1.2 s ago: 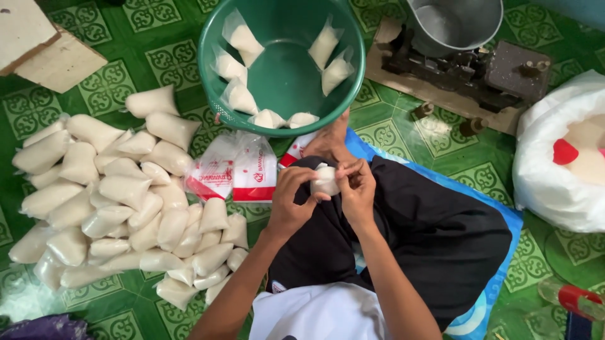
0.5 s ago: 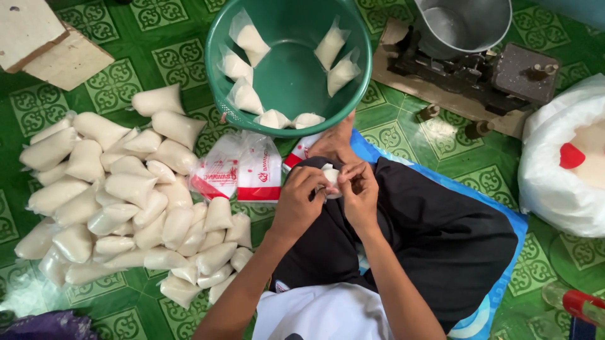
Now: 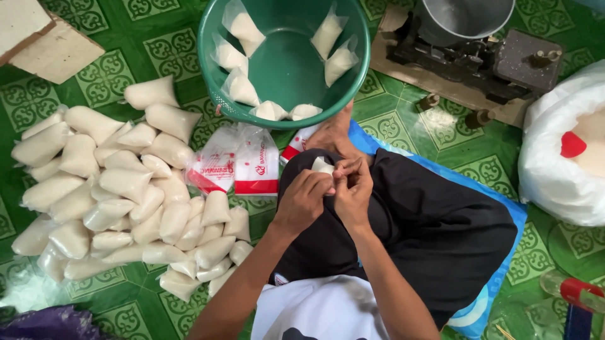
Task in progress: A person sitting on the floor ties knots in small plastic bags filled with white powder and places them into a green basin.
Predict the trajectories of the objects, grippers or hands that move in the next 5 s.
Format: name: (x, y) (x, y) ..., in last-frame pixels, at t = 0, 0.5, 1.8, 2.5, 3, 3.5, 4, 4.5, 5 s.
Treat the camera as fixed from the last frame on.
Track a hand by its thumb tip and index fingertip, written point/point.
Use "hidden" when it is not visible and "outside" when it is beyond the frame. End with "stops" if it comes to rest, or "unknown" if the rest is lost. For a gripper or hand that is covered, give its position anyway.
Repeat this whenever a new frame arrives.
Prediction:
small plastic bag of white powder: (323, 174) (325, 177) (324, 181) (330, 182) (333, 182) (329, 184) stops
left hand: (329, 182)/(333, 189) (321, 178)/(324, 192) (330, 185)/(324, 169) (327, 179)/(323, 187) (324, 182)/(329, 188) (322, 183)/(325, 195) (325, 181)/(326, 192) (331, 184)/(329, 186) (332, 182)/(327, 177)
right hand: (339, 167)/(342, 175) (337, 165)/(343, 171) (331, 170)/(328, 175) (329, 182)/(340, 179) (347, 173)/(342, 180) (347, 174)/(342, 181) (334, 177)/(342, 189) (334, 184)/(338, 180) (335, 181)/(334, 182)

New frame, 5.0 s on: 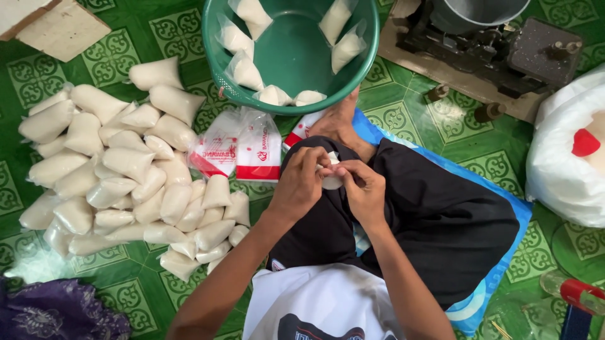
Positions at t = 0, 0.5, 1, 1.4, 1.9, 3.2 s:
left hand: (331, 168)/(326, 162) (329, 170)/(326, 156) (331, 174)/(329, 157) (329, 179)/(326, 157) (329, 177)/(332, 159) (324, 170)/(322, 175)
right hand: (335, 166)/(334, 168) (336, 167)/(332, 170) (349, 162)/(335, 174) (339, 167)/(333, 178) (337, 174)/(337, 185) (339, 182)/(334, 187)

